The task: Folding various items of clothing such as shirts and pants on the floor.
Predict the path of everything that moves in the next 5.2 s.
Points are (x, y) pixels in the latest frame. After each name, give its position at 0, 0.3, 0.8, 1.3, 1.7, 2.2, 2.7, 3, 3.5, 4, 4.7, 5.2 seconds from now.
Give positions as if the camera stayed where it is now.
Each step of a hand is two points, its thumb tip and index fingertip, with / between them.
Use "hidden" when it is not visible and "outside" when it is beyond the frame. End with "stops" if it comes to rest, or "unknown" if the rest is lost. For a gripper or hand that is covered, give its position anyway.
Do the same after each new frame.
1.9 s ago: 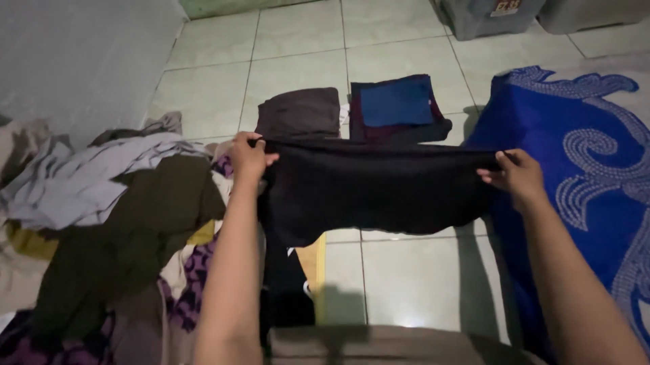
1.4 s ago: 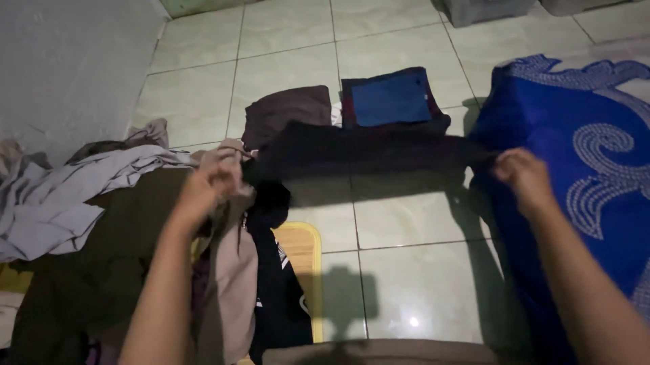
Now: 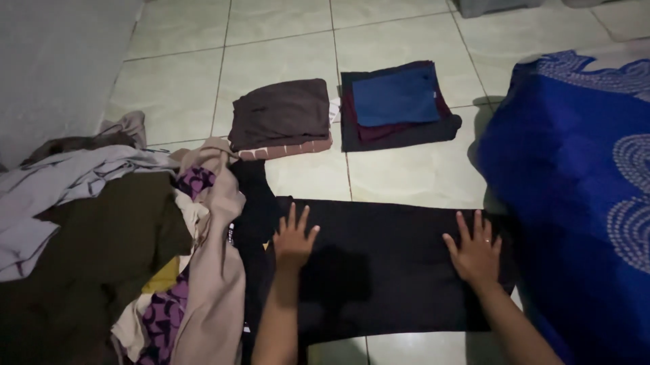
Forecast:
plain black garment: (388, 266) (386, 265) (390, 261) (385, 262) (386, 268) (382, 247) (387, 235) (389, 235) (384, 235) (385, 244) (389, 242) (392, 242)
left hand: (319, 228)/(308, 206) (351, 228)/(345, 206) (351, 228)/(340, 205) (311, 345)/(301, 320) (272, 325)/(278, 319) (276, 259)/(274, 255) (302, 205)/(288, 199) (291, 198)/(278, 193) (284, 233)/(269, 225) (263, 253)/(262, 254) (314, 240)/(300, 216) (347, 262)/(342, 235)
right hand: (445, 237)/(462, 213) (375, 237)/(380, 210) (439, 231)/(449, 206) (462, 324)/(469, 313) (480, 324)/(479, 308) (485, 274)/(479, 264) (479, 239)/(482, 227) (477, 234)/(477, 218) (424, 259)/(433, 228) (425, 274)/(438, 231) (432, 254)/(442, 224) (482, 263)/(506, 241)

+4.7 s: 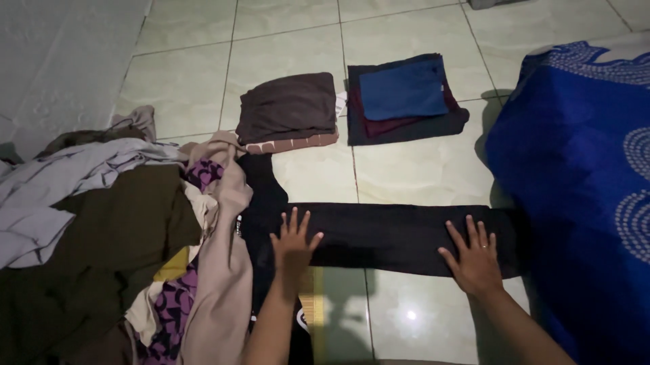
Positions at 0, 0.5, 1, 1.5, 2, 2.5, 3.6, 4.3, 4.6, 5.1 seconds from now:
plain black garment: (396, 238) (399, 238) (384, 240) (363, 234) (376, 232) (387, 231) (374, 235) (388, 239) (424, 240) (393, 244)
left hand: (322, 237)/(307, 213) (354, 258)/(349, 231) (429, 242)/(435, 247) (405, 227)/(397, 219) (422, 225)/(418, 211) (378, 240)/(375, 229) (358, 229)/(342, 205) (355, 252)/(340, 227) (392, 249)/(387, 228) (363, 224)/(392, 228)
right hand: (439, 251)/(449, 220) (490, 260)/(515, 238) (470, 248)/(496, 216) (412, 294)/(413, 285) (420, 266)/(434, 254) (442, 280)/(442, 261) (394, 231)/(399, 204) (431, 233)/(442, 235) (469, 230)/(466, 225) (391, 246)/(391, 231)

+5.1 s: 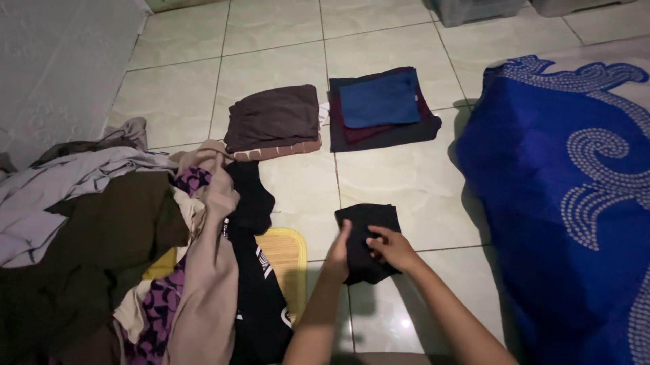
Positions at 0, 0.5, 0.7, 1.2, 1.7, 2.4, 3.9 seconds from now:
plain black garment: (370, 239) (367, 238) (370, 236) (363, 232) (360, 234) (383, 101) (384, 97)
left hand: (340, 220)/(368, 223) (385, 248)/(369, 222) (378, 258)/(372, 231) (349, 240)/(326, 245) (334, 227)/(317, 220) (361, 93)/(353, 81) (351, 111)/(340, 115)
right hand: (368, 242)/(368, 229) (381, 226)/(372, 211) (384, 229)/(379, 212) (381, 233)/(400, 224) (377, 234)/(389, 240) (405, 106)/(409, 94) (427, 101)/(432, 107)

